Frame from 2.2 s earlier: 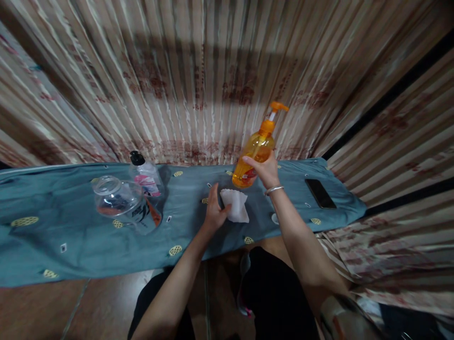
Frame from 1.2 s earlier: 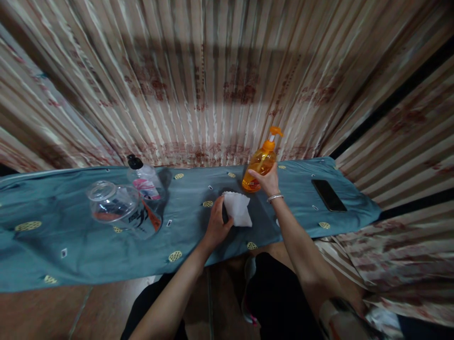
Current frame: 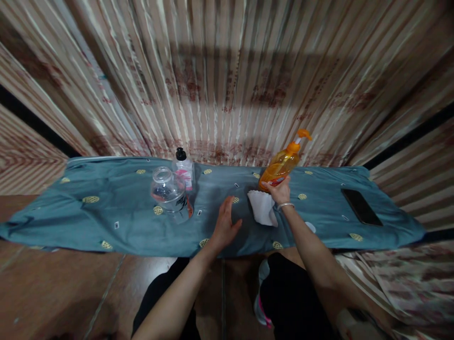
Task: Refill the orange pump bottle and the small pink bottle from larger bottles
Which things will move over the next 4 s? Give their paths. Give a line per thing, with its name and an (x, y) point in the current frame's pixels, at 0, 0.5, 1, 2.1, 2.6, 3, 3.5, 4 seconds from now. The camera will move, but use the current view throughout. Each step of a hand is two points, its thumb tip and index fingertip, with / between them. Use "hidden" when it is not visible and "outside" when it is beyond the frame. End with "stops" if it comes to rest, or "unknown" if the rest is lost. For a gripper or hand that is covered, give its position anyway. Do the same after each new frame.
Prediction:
white tissue: (262, 208) (262, 208) (260, 208) (231, 210) (222, 220) (223, 225) stops
small bottle with pink label: (184, 174) (184, 174) (184, 174) (184, 174) (184, 174) (186, 171) (207, 201) (215, 217)
black bottle cap: (181, 154) (181, 154) (181, 154) (181, 154) (181, 154) (182, 156) (219, 172) (216, 199)
left hand: (238, 220)/(233, 197) (226, 225)/(223, 203) (214, 234)/(212, 214) (210, 239)/(212, 220) (210, 238)/(211, 218) (214, 232)/(214, 212) (226, 228)/(200, 199) (221, 232)/(207, 203)
right hand: (261, 183)/(279, 175) (259, 184)/(280, 175) (259, 195)/(266, 202) (244, 195)/(250, 201) (237, 202)/(237, 196) (175, 174)/(184, 155) (205, 189)/(221, 178) (210, 199)/(217, 198)

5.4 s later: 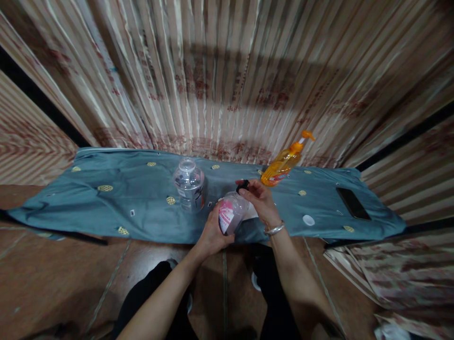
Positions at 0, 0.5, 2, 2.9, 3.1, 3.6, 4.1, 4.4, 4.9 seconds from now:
small bottle with pink label: hidden (231, 210) (231, 210) (230, 210) (230, 209) (228, 207) (225, 204) (226, 202) (227, 197)
black bottle cap: (243, 186) (242, 186) (243, 186) (244, 186) (245, 186) (276, 186) (285, 212) stops
right hand: (237, 190)/(244, 190) (238, 188)/(243, 189) (238, 189)/(241, 188) (236, 190)/(241, 188) (240, 189)/(237, 185) (271, 188)/(273, 187) (279, 213)/(281, 211) (279, 216)/(281, 211) (260, 203)/(263, 196)

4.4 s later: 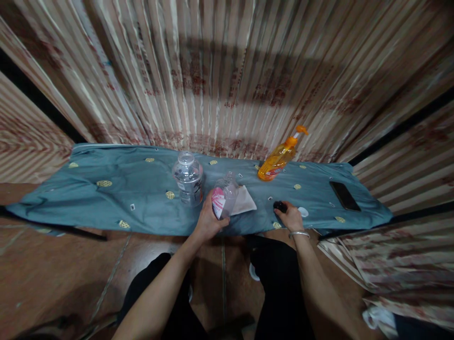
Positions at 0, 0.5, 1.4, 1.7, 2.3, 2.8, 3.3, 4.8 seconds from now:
small bottle with pink label: (224, 196) (225, 192) (238, 187) (236, 188) (237, 188) (241, 186) stops
large clear bottle with silver and orange label: (189, 179) (189, 179) (189, 179) (189, 179) (188, 184) (190, 178) (196, 189) (196, 190)
left hand: (226, 218)/(215, 189) (230, 211)/(214, 184) (242, 207)/(224, 180) (223, 216)/(216, 200) (196, 204)/(171, 185) (199, 201)/(185, 188) (204, 220)/(190, 200) (175, 208)/(180, 196)
right hand: (275, 209)/(277, 204) (257, 196)/(259, 190) (231, 193)/(239, 186) (229, 197)/(237, 193) (228, 200)/(236, 195) (232, 198)/(240, 194) (232, 197)/(242, 193) (235, 195)/(244, 190)

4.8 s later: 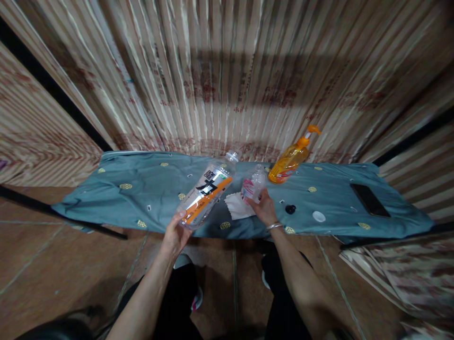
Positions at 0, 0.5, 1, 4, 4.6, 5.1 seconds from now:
left hand: (187, 209)/(191, 197) (185, 208)/(189, 203) (182, 205)/(185, 197) (177, 205)/(161, 189) stops

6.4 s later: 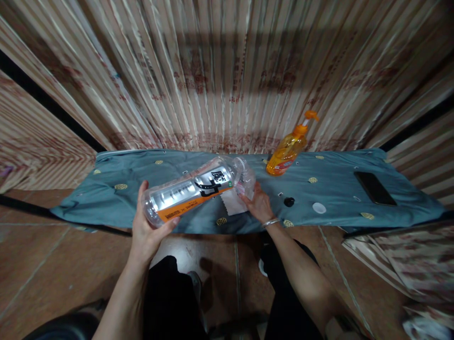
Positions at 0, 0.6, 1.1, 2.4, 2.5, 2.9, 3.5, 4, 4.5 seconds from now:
left hand: (179, 214)/(145, 183) (179, 213)/(142, 182) (180, 214)/(149, 185) (182, 214)/(154, 188) stops

